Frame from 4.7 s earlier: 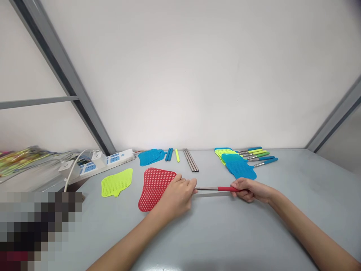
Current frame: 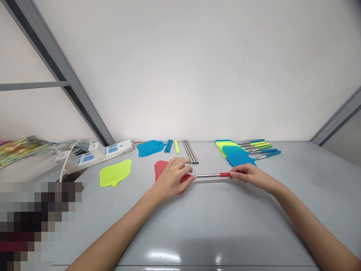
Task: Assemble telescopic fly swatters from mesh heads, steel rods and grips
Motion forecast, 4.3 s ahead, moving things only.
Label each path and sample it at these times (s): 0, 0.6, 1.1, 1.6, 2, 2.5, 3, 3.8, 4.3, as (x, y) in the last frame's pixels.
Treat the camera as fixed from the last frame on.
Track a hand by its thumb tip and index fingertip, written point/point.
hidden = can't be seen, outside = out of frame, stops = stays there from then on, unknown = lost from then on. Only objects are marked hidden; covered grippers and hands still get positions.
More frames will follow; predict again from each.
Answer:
left hand: (194, 176)/(192, 175) (183, 160)/(186, 161) (185, 164)/(183, 167) (185, 164)/(183, 165) (180, 160)/(182, 163) (181, 161)/(179, 161) (183, 161)/(183, 162) (185, 163)/(183, 166) (187, 166)/(186, 169)
right hand: (231, 173)/(234, 182) (236, 166)/(239, 175) (234, 175)/(241, 187) (235, 175)/(240, 189) (231, 173)/(231, 176) (229, 174)/(233, 186) (232, 177)/(235, 186) (228, 175)/(232, 188) (229, 179)/(237, 191)

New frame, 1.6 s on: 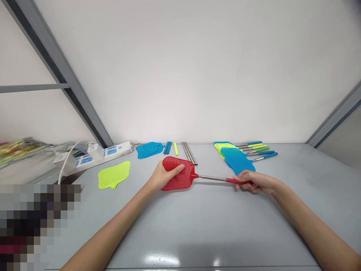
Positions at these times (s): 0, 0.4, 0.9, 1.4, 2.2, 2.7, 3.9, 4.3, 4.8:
red fly swatter: (202, 177) (197, 172) (198, 174) (199, 177) (202, 178) (203, 178) (203, 182) (207, 183) (208, 183)
left hand: (185, 165)/(182, 167) (180, 162)/(182, 165) (181, 162)/(178, 162) (183, 162)/(182, 163) (184, 165)/(183, 167) (187, 168)/(185, 171) (186, 167)/(185, 170) (189, 169)/(189, 172) (190, 169)/(189, 174)
right hand: (234, 177)/(239, 190) (230, 174)/(229, 178) (228, 175)/(231, 187) (231, 179)/(234, 188) (226, 176)/(231, 189) (228, 180)/(235, 192) (223, 185)/(225, 192) (227, 185)/(229, 194) (229, 185)/(231, 195)

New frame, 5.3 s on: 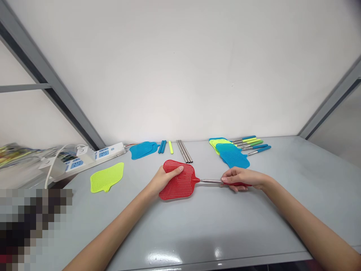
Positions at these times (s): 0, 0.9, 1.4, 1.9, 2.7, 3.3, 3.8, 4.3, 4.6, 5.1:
red fly swatter: (202, 181) (207, 183) (205, 172) (207, 169) (212, 174) (215, 169) (216, 166) stops
left hand: (184, 166)/(185, 170) (187, 169)/(188, 173) (181, 163)/(188, 164) (179, 162)/(188, 162) (185, 164)/(191, 166) (182, 164)/(188, 165) (182, 165)/(185, 169) (182, 167)/(183, 172) (182, 167)/(184, 173) (183, 166)/(187, 170)
right hand: (224, 181)/(227, 188) (223, 183)/(232, 192) (245, 150)/(239, 162) (220, 169)/(214, 174) (219, 173)/(214, 174) (222, 168)/(217, 167) (222, 163)/(220, 163) stops

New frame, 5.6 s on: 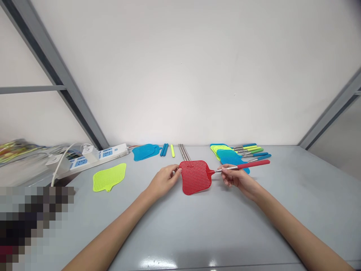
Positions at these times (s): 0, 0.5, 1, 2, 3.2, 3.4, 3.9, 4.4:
red fly swatter: (218, 171) (233, 160) (246, 165) (246, 168) (244, 167) (244, 167) (245, 165) (246, 163)
blue mesh swatter head: (145, 153) (145, 152) (144, 154) (149, 164) (168, 182) stops
left hand: (181, 170)/(184, 173) (155, 160)/(152, 152) (147, 160)/(145, 152) (156, 163)/(152, 163) (174, 188)/(167, 165) stops
right hand: (223, 168)/(220, 170) (238, 156)/(236, 159) (248, 162)/(249, 163) (246, 162)/(249, 168) (245, 155)/(247, 165) (241, 159)/(241, 167) (242, 160)/(242, 162) (245, 161)/(245, 162)

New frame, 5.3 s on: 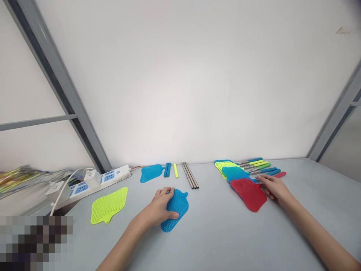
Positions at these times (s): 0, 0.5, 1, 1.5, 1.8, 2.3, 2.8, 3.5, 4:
blue mesh swatter head: (174, 209) (174, 210) (168, 207) (149, 177) stops
steel telescopic rod: (192, 175) (192, 175) (192, 175) (192, 175) (192, 175) (196, 174) (202, 181) (213, 188) (224, 184)
neon yellow grip: (175, 170) (175, 170) (175, 170) (175, 170) (175, 170) (175, 170) (175, 170) (179, 179) (189, 189)
left hand: (178, 215)/(175, 189) (178, 216)/(176, 190) (172, 201)/(169, 180) (158, 164)/(156, 166) (156, 165)/(156, 166) (171, 167)/(174, 166) (180, 180)/(179, 180) (184, 189)/(183, 190) (184, 194)/(184, 191)

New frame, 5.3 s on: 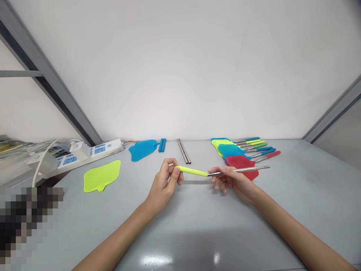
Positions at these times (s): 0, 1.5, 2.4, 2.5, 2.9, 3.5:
steel telescopic rod: (239, 171) (238, 172) (227, 172) (228, 171) (220, 170) (218, 183)
neon yellow grip: (192, 171) (202, 180) (204, 187) (204, 187) (197, 179) (195, 182)
left hand: (180, 169)/(179, 169) (193, 183)/(195, 187) (200, 192)/(197, 202) (201, 191)/(197, 202) (192, 180)/(193, 189) (190, 182)/(191, 188)
right hand: (220, 167)/(209, 173) (220, 166)/(208, 174) (226, 158)/(219, 174) (228, 156)/(222, 172) (233, 155)/(229, 165) (229, 184)/(228, 193)

